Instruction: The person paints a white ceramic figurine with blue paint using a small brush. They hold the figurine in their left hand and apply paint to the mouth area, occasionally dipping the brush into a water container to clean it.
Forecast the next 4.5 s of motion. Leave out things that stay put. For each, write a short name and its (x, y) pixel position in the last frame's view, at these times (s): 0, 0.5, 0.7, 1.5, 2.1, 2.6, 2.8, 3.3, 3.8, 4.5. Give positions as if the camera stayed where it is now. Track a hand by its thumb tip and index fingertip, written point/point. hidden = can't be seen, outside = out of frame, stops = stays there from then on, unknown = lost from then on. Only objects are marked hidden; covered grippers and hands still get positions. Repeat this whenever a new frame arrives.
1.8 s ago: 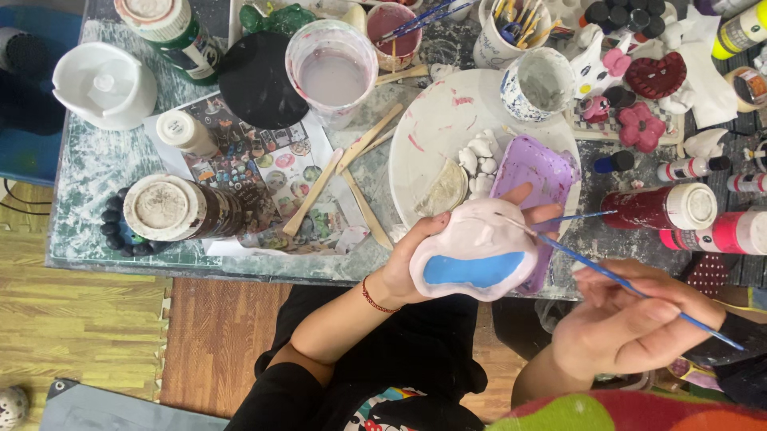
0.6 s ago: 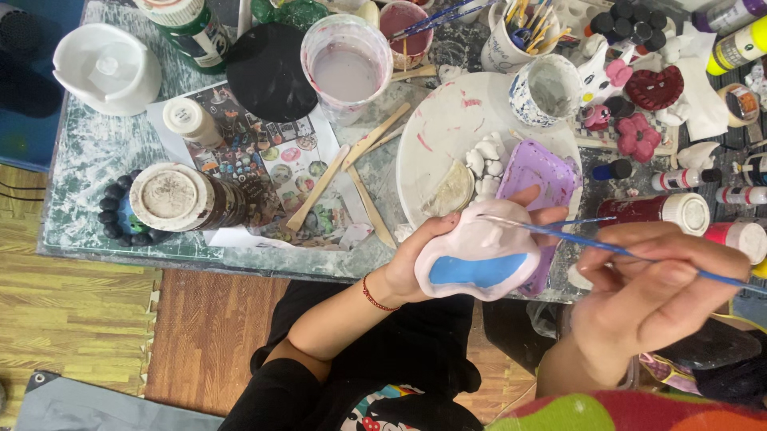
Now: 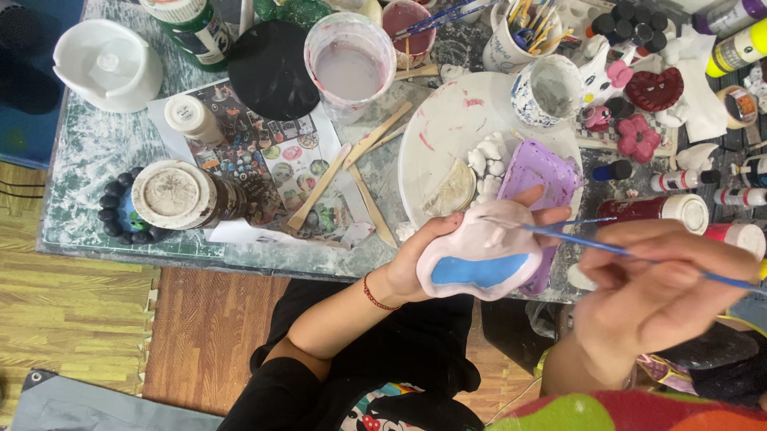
long blue paintbrush: (626, 253) (629, 259) (639, 259) (635, 268) (634, 272) (625, 273) (632, 274) (644, 273) (648, 275) (644, 286)
right hand: (671, 257)/(665, 252) (692, 269)/(670, 256) (712, 270)/(682, 254) (691, 285)/(695, 262) (678, 281)/(685, 261) (662, 282)/(662, 266) (684, 281)/(673, 261) (682, 284)/(666, 264) (691, 281)/outside (687, 294)/(693, 270)

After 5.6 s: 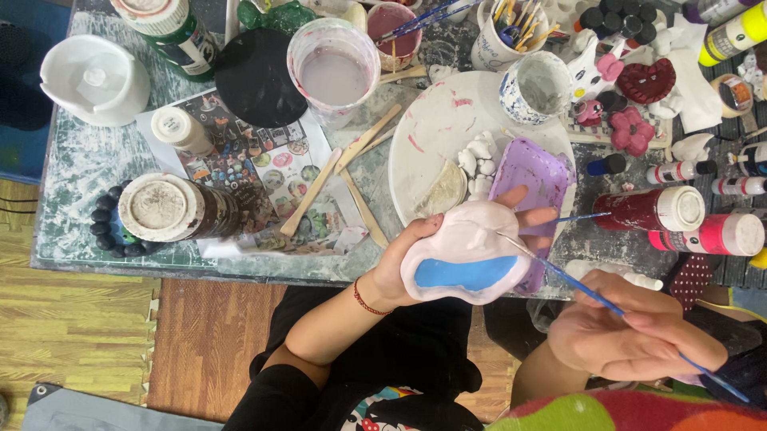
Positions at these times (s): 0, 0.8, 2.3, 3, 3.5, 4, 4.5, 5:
pale pink face figurine with blue mouth: (466, 253) (469, 253) (470, 252) (468, 251) (468, 250) (468, 247) (468, 249) (455, 231)
long blue paintbrush: (621, 314) (634, 243) (641, 241) (648, 255) (644, 242) (608, 268) (645, 248) (642, 284)
left hand: (439, 217)/(529, 190) (439, 216)/(531, 191) (441, 212)/(527, 192) (438, 214)/(526, 188) (441, 214)/(528, 188) (439, 213)/(527, 184) (440, 212)/(527, 186) (410, 180)/(499, 159)
right hand: (640, 335)/(716, 352) (713, 246)/(677, 246) (699, 252)/(692, 233) (689, 259)/(738, 240) (690, 248)/(693, 227) (657, 277)/(661, 255) (723, 270)/(718, 259) (693, 304)/(651, 292)

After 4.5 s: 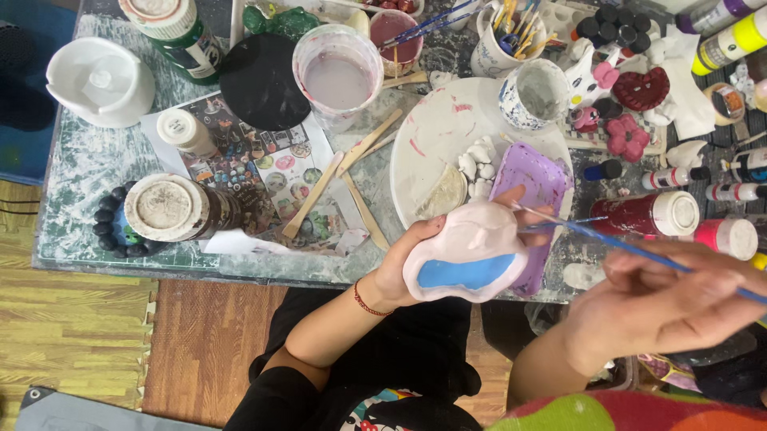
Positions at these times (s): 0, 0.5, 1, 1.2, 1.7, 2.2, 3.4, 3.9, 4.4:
pale pink face figurine with blue mouth: (467, 251) (455, 234) (408, 198) (412, 196) (419, 198) (422, 198) (431, 203) stops
long blue paintbrush: (641, 253) (638, 288) (596, 296) (585, 299) (590, 295) (592, 294) (521, 296) (478, 289) (472, 287)
left hand: (440, 214)/(525, 190) (411, 183)/(498, 164) (355, 158)/(430, 122) (356, 155)/(431, 117) (370, 158)/(440, 122) (374, 160)/(444, 123) (381, 167)/(456, 123) (371, 162)/(455, 123) (376, 160)/(458, 123)
right hand: (717, 274)/(712, 263) (688, 308)/(647, 297) (634, 313)/(624, 301) (611, 311)/(602, 300) (615, 300)/(605, 292) (620, 299)/(606, 290) (542, 309)/(553, 298) (498, 315)/(503, 294) (486, 315)/(500, 295)

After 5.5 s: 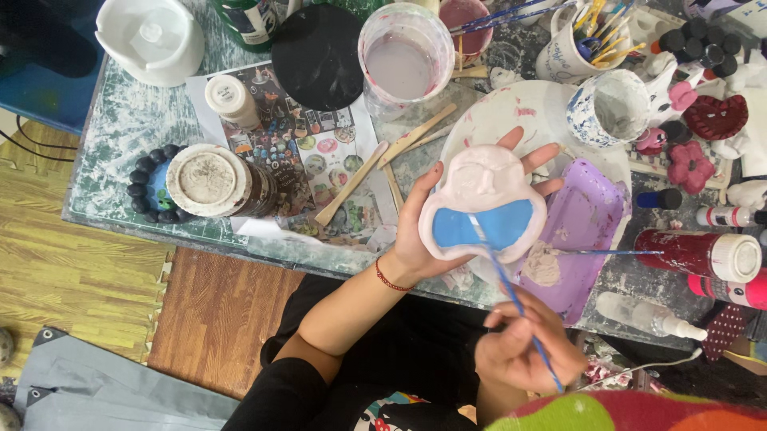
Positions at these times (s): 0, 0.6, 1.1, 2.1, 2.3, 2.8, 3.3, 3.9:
long blue paintbrush: (516, 303) (526, 306) (531, 301) (523, 304) (547, 302) (542, 311) (533, 306) (567, 317)
left hand: (433, 156)/(523, 128) (440, 156)/(529, 131) (435, 154)/(522, 132) (440, 153)/(527, 135) (440, 156)/(527, 136) (442, 165)/(534, 140) (444, 170)/(535, 145) (446, 169)/(537, 146)
right hand: (526, 324)/(544, 316) (540, 332)/(550, 317) (542, 322)/(556, 313) (536, 330)/(558, 317) (558, 317)/(576, 315) (556, 328)/(573, 320) (542, 323)/(563, 315) (580, 329)/(602, 326)

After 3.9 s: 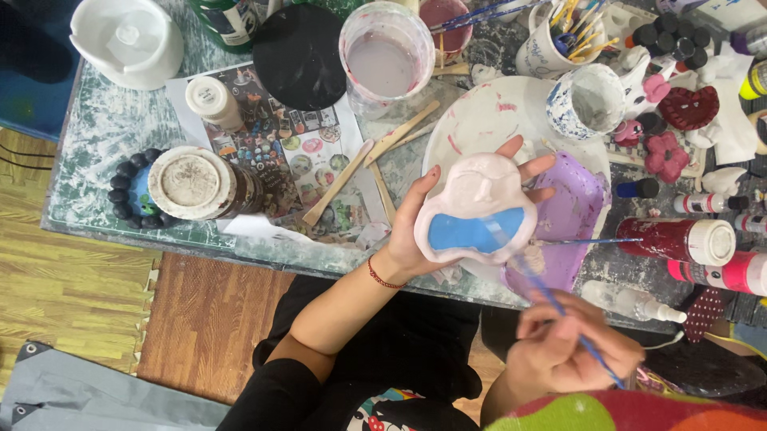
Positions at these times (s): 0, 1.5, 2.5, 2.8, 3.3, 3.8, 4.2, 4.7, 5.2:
pale pink face figurine with blue mouth: (477, 211) (471, 205) (468, 203) (465, 199) (470, 207) (471, 220) stops
long blue paintbrush: (556, 305) (611, 314) (592, 311) (594, 310) (621, 328) (583, 313) (593, 315) (568, 319) (564, 307)
left hand: (432, 164)/(521, 139) (423, 151)/(507, 129) (420, 151)/(499, 128) (415, 150)/(492, 123) (411, 151)/(503, 127) (415, 159)/(517, 144) (418, 159)/(520, 146) (416, 155)/(516, 143) (416, 153)/(514, 140)
right hand: (568, 316)/(590, 312) (644, 332)/(627, 328) (602, 314)/(609, 311) (605, 311)/(606, 310) (665, 362)/(649, 342) (602, 327)/(615, 316) (604, 326)/(620, 320) (581, 339)/(586, 332) (563, 323)/(574, 308)

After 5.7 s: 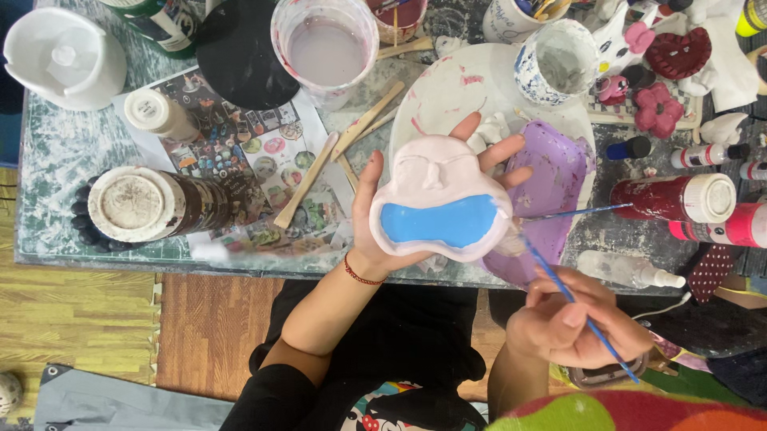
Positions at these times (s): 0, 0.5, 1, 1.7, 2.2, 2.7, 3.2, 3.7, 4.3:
long blue paintbrush: (564, 291) (574, 262) (592, 275) (576, 271) (561, 283) (494, 294) (528, 293) (504, 302) (495, 303)
left hand: (370, 143)/(478, 113) (371, 142)/(475, 113) (371, 142)/(473, 113) (371, 143)/(473, 111) (366, 143)/(466, 106) (363, 142)/(460, 103) (364, 147)/(459, 103) (369, 149)/(465, 105) (371, 153)/(468, 107)
right hand: (587, 310)/(602, 298) (606, 270)/(615, 271) (609, 279)/(618, 279) (598, 280)/(606, 278) (574, 295)/(583, 281) (497, 298)/(509, 293) (534, 289)/(521, 272) (501, 305)/(519, 302) (494, 301)/(498, 304)

